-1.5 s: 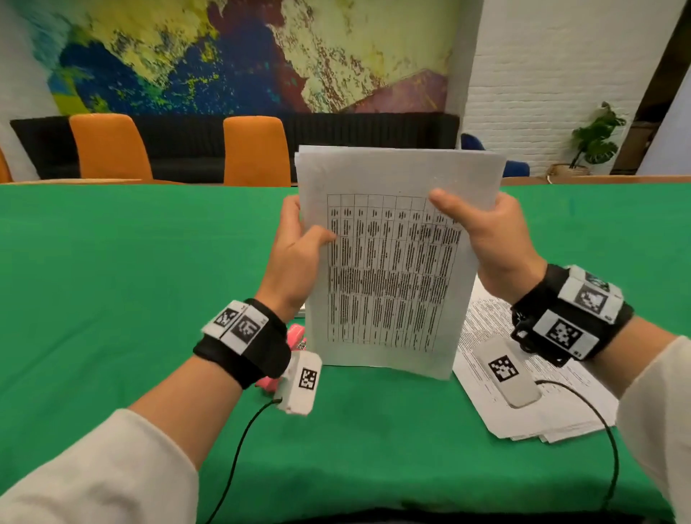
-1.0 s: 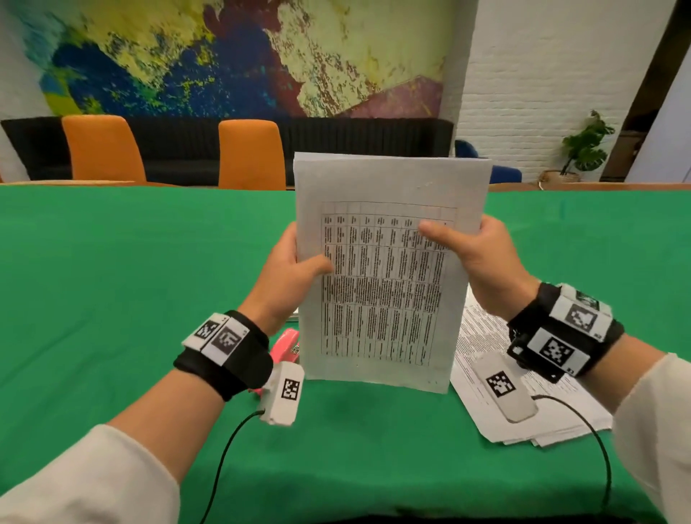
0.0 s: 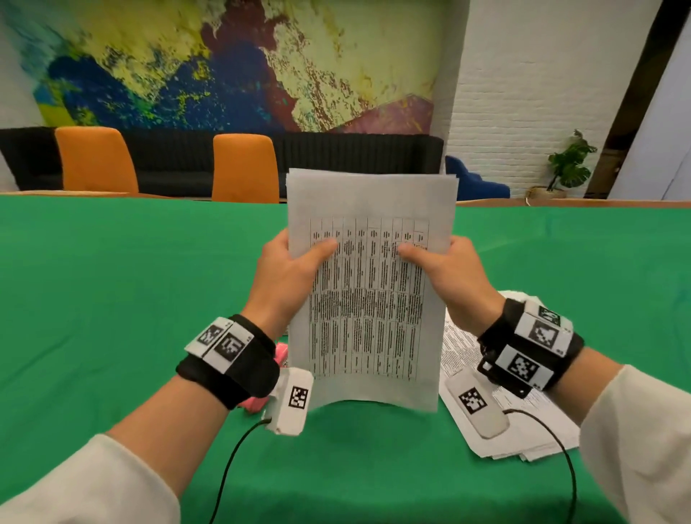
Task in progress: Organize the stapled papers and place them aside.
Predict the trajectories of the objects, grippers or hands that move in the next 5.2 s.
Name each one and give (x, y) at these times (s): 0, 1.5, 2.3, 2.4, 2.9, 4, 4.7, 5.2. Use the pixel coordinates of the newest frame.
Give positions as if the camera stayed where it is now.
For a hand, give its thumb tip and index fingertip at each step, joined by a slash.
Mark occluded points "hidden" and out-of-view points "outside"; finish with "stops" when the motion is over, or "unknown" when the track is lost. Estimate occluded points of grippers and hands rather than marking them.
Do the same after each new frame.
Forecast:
set of printed sheets: (368, 290) (368, 274) (364, 284) (360, 291) (360, 289) (366, 278) (363, 278) (365, 269)
left hand: (335, 236)/(331, 229) (305, 236)/(311, 219) (298, 265)/(309, 245) (301, 285)/(308, 266) (291, 279)/(305, 296) (319, 240)/(318, 236) (321, 230)/(326, 228) (332, 233)/(334, 244)
right hand: (402, 244)/(396, 239) (407, 232)/(404, 224) (397, 270)/(397, 256) (397, 287)/(396, 274) (394, 302)/(392, 286) (409, 235)/(401, 227) (410, 223)/(396, 221) (409, 229)/(398, 223)

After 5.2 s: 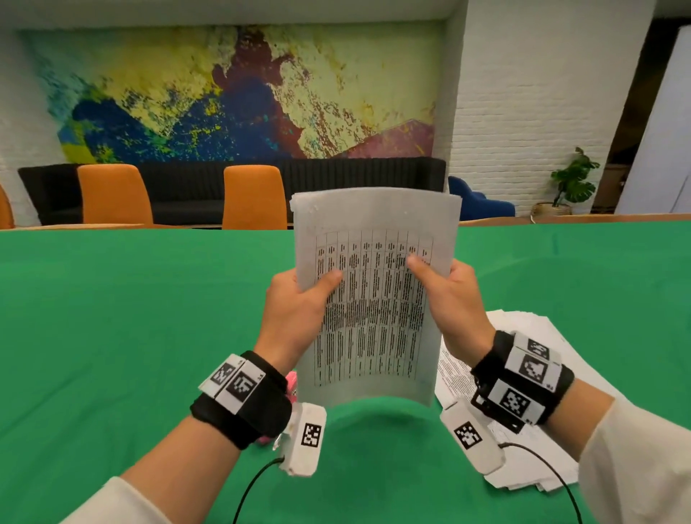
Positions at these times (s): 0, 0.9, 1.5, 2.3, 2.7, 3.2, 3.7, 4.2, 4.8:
set of printed sheets: (371, 298) (367, 316) (373, 371) (389, 415) (385, 400) (352, 289) (355, 316) (363, 317) (313, 342)
pink stapler: (290, 389) (290, 389) (290, 389) (283, 396) (241, 407) (220, 420) (197, 434) stops
left hand: (339, 265)/(341, 274) (337, 310)/(341, 299) (329, 349)/(333, 343) (282, 408)/(270, 394) (252, 415)/(236, 397) (300, 278)/(291, 260) (305, 309)/(301, 298) (313, 359)/(319, 346) (261, 312)/(255, 312)
right hand: (413, 258)/(401, 252) (403, 291)/(394, 285) (403, 330)/(397, 332) (410, 380)/(406, 379) (413, 362)/(403, 360) (389, 281)/(384, 270) (384, 319)/(382, 307) (406, 290)/(398, 284) (420, 325)/(413, 301)

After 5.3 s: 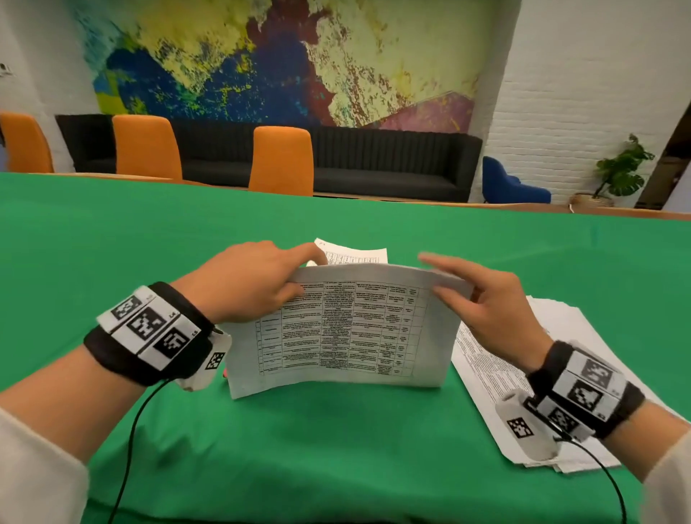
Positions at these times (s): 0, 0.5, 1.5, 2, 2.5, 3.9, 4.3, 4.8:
set of printed sheets: (343, 326) (344, 321) (384, 252) (386, 286) (400, 367) (396, 378) stops
pink stapler: (226, 374) (226, 374) hidden hidden (264, 355) (319, 260) (339, 249) (324, 273)
left hand: (308, 284)/(324, 262) (302, 280)/(311, 274) (333, 260)/(337, 245) (338, 288)/(346, 271) (259, 380)/(248, 369) (326, 232)/(320, 253) (347, 226)/(337, 236) (339, 253)/(330, 268)
right hand: (436, 289)/(430, 245) (437, 283)/(461, 224) (421, 263)/(417, 251) (420, 289)/(411, 286) (431, 357)/(422, 356) (425, 363)/(420, 364) stops

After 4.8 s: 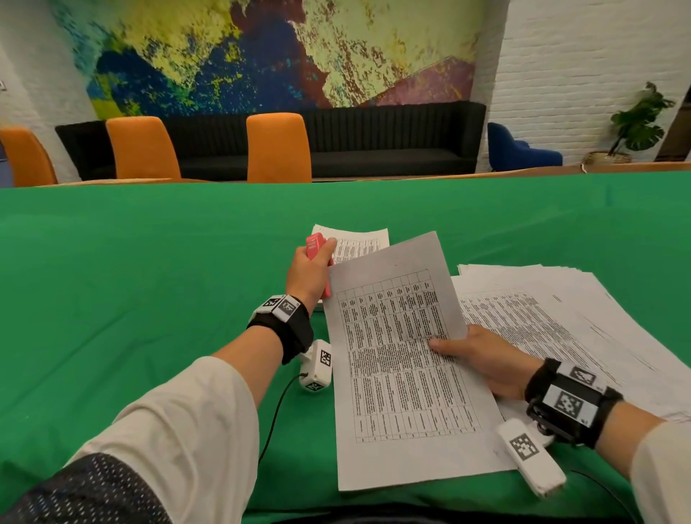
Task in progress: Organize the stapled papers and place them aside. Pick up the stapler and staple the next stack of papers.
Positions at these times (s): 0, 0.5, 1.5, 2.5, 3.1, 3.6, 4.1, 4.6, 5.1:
set of printed sheets: (401, 360) (400, 359) (399, 352) (339, 239) (338, 261) (338, 261) (338, 262) (344, 267) (344, 267)
pink stapler: (318, 259) (317, 263) (227, 340) hidden hidden hidden hidden (223, 340) (237, 335)
left hand: (333, 237)/(326, 254) (333, 244)/(331, 263) (239, 314)/(228, 330) (305, 261)/(305, 254) (302, 315)/(309, 289) (300, 312)/(307, 292) (301, 312)/(309, 293) (252, 315)/(242, 303) (231, 334)/(234, 328)
right hand: (431, 342)/(426, 343) (431, 343)/(425, 343) (435, 336)/(426, 335) (382, 278)/(389, 275) (381, 305)/(379, 290) (375, 301)/(381, 291) (379, 308)/(382, 294) (500, 307)/(531, 287) (534, 296)/(545, 294)

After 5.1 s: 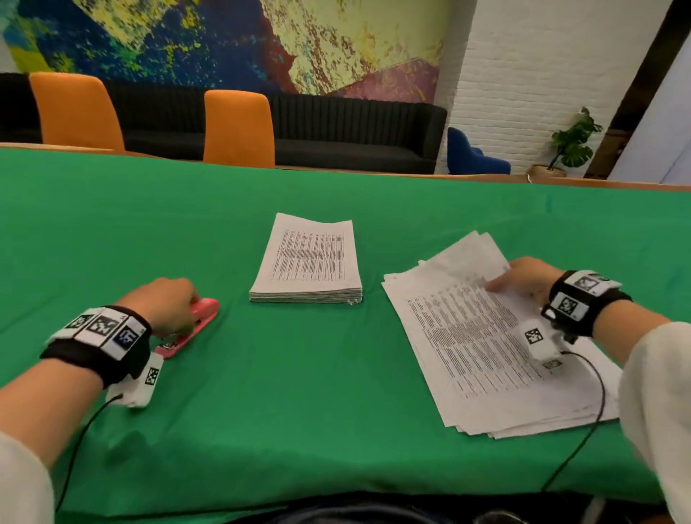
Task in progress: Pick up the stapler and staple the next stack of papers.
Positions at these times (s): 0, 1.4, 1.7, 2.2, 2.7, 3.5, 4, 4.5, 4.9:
pink stapler: (190, 325) (235, 359) (232, 349) (331, 328) (327, 337) (294, 331) (301, 294) (234, 331) (233, 322)
second set of printed sheets: (480, 337) (383, 401) (388, 399) (394, 391) stops
left hand: (183, 324)/(186, 318) (251, 329)/(234, 302) (237, 346)/(238, 307) (326, 336)/(325, 319) (321, 340)/(324, 327) (294, 341)/(293, 319) (321, 291)/(288, 290) (252, 330)/(225, 323) (289, 337)/(282, 303)
right hand: (486, 293)/(495, 290) (329, 413)/(302, 359) (317, 424)/(295, 355) (375, 401)/(366, 324) (383, 402)/(366, 327) (377, 396)/(364, 327) (318, 305)/(307, 314) (329, 351)/(328, 346) (325, 364)/(328, 359)

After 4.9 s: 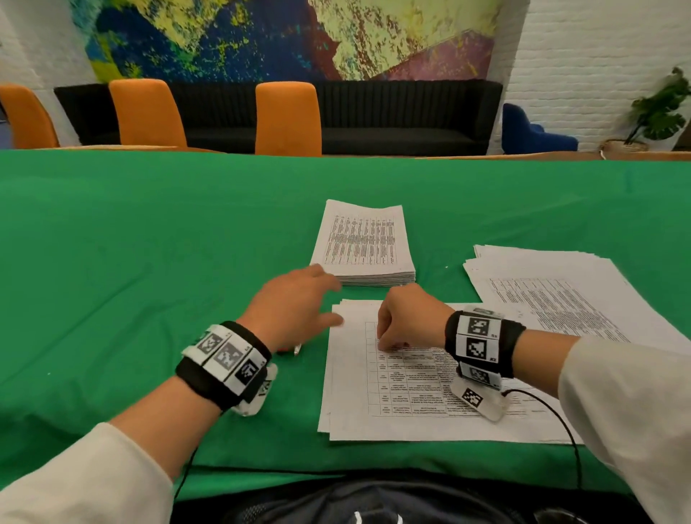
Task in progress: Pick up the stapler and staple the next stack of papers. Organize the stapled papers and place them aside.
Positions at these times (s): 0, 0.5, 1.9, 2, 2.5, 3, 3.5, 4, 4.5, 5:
second set of printed sheets: (453, 371) (453, 371) (453, 371) (453, 371) (453, 371) (453, 371) (453, 371) (458, 345) (399, 237) (401, 196)
left hand: (346, 317)/(338, 284) (369, 382)/(382, 330) (365, 382)/(400, 327) (365, 382)/(400, 326) (366, 384)/(399, 327) (366, 383)/(374, 324) (368, 381)/(370, 318) (370, 303)/(364, 270) (346, 221)/(341, 206) (344, 144)/(334, 124)
right hand: (381, 345)/(383, 341) (392, 348)/(395, 344) outside outside outside (454, 323)/(439, 306) (434, 330)/(440, 306) (447, 302)/(452, 293) (452, 237)/(448, 223) (455, 143)/(453, 137)

